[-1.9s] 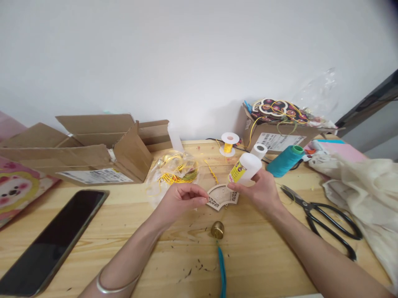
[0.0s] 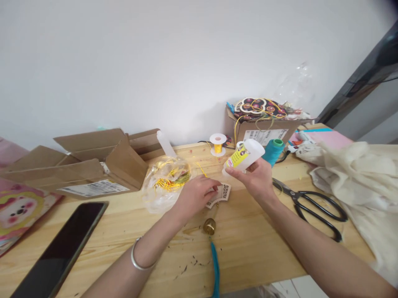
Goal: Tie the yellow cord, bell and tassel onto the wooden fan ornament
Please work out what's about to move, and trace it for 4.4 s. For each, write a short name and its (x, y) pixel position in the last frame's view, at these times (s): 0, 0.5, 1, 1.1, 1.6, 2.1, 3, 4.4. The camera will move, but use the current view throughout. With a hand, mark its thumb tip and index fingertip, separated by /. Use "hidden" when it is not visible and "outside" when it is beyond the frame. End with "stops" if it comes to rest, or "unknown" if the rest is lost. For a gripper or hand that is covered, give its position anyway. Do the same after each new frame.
left hand: (215, 191)/(220, 188) (212, 202)/(216, 188) (214, 209)/(217, 190) (214, 209)/(217, 191) (217, 212)/(217, 193) (216, 213)/(218, 193) (215, 212)/(217, 193) (215, 208)/(218, 192)

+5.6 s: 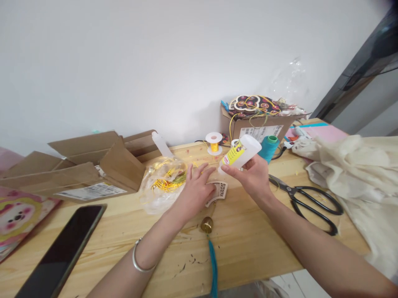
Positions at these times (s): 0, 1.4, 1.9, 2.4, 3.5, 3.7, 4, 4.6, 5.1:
white glue bottle with yellow label: (240, 152) (231, 175) (228, 179) stops
left hand: (214, 189)/(212, 193) (195, 188)/(195, 186) (195, 188)/(197, 179) (197, 187)/(199, 178) (198, 192)/(204, 192) (198, 192)/(204, 192) (197, 194)/(204, 193) (196, 190)/(203, 191) (197, 190)/(202, 190)
right hand: (222, 167)/(229, 157) (237, 183)/(239, 180) (200, 191)/(197, 187) (202, 189)/(197, 189) (200, 191)/(196, 192) (201, 190)/(195, 192) (200, 192)/(195, 194) (200, 192)/(194, 193) (199, 188)/(196, 189)

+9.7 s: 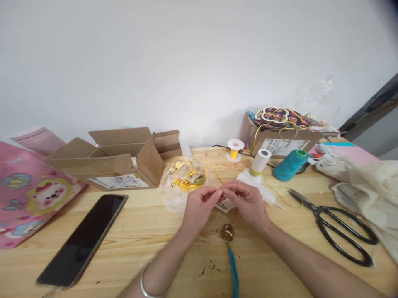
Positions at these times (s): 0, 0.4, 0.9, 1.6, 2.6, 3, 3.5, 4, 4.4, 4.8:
white glue bottle with yellow label: (257, 187) (257, 187) (257, 187) (257, 187) (253, 189) (256, 188) (298, 171) (263, 175) (258, 178) (256, 180)
left hand: (222, 191)/(225, 192) (222, 192)/(224, 194) (219, 189)/(221, 193) (224, 258)/(231, 241) (214, 204)/(216, 206) (210, 206)/(213, 208) (224, 227)/(227, 228) (226, 207)/(230, 207) stops
right hand: (224, 190)/(221, 191) (223, 191)/(221, 194) (223, 188)/(221, 189) (220, 254)/(213, 259) (262, 192)/(263, 181) (256, 198)/(261, 187) (277, 186)/(281, 173) (243, 184)/(248, 179) (239, 187)/(244, 184) (237, 190)/(242, 188)

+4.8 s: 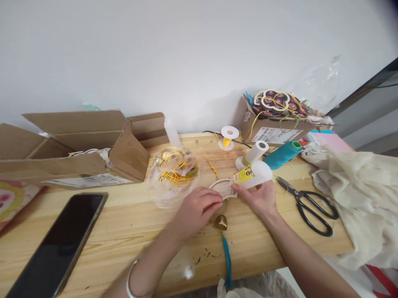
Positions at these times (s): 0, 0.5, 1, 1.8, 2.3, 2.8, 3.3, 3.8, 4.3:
white glue bottle with yellow label: (252, 175) (251, 177) (252, 177) (252, 175) (280, 173) (293, 173) stops
left hand: (221, 204)/(226, 203) (225, 209)/(229, 209) (226, 208)/(228, 212) (226, 209)/(228, 210) (230, 190)/(232, 190) (225, 187)/(229, 183) (227, 187)/(228, 188) (229, 190)/(232, 182) (227, 207)/(231, 191)
right hand: (232, 184)/(237, 181) (232, 187)/(237, 180) (232, 186)/(237, 180) (232, 187)/(238, 180) (254, 179)/(259, 171) (263, 179)/(271, 169) stops

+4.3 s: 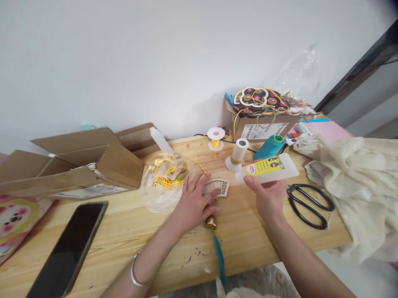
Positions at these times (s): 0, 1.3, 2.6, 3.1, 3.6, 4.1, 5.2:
white glue bottle with yellow label: (269, 168) (270, 168) (270, 168) (273, 169) (274, 169) (266, 167) (256, 175)
left hand: (216, 207)/(219, 191) (214, 207)/(218, 189) (212, 197)/(214, 187) (215, 188)/(214, 190) (216, 186)/(216, 189) (214, 189)/(212, 189) (215, 192)/(211, 188)
right hand: (244, 177)/(251, 166) (245, 176)/(251, 166) (244, 177)/(252, 166) (246, 177)/(254, 166) (247, 177)/(254, 166) (246, 175)/(246, 167) (232, 186)/(239, 173)

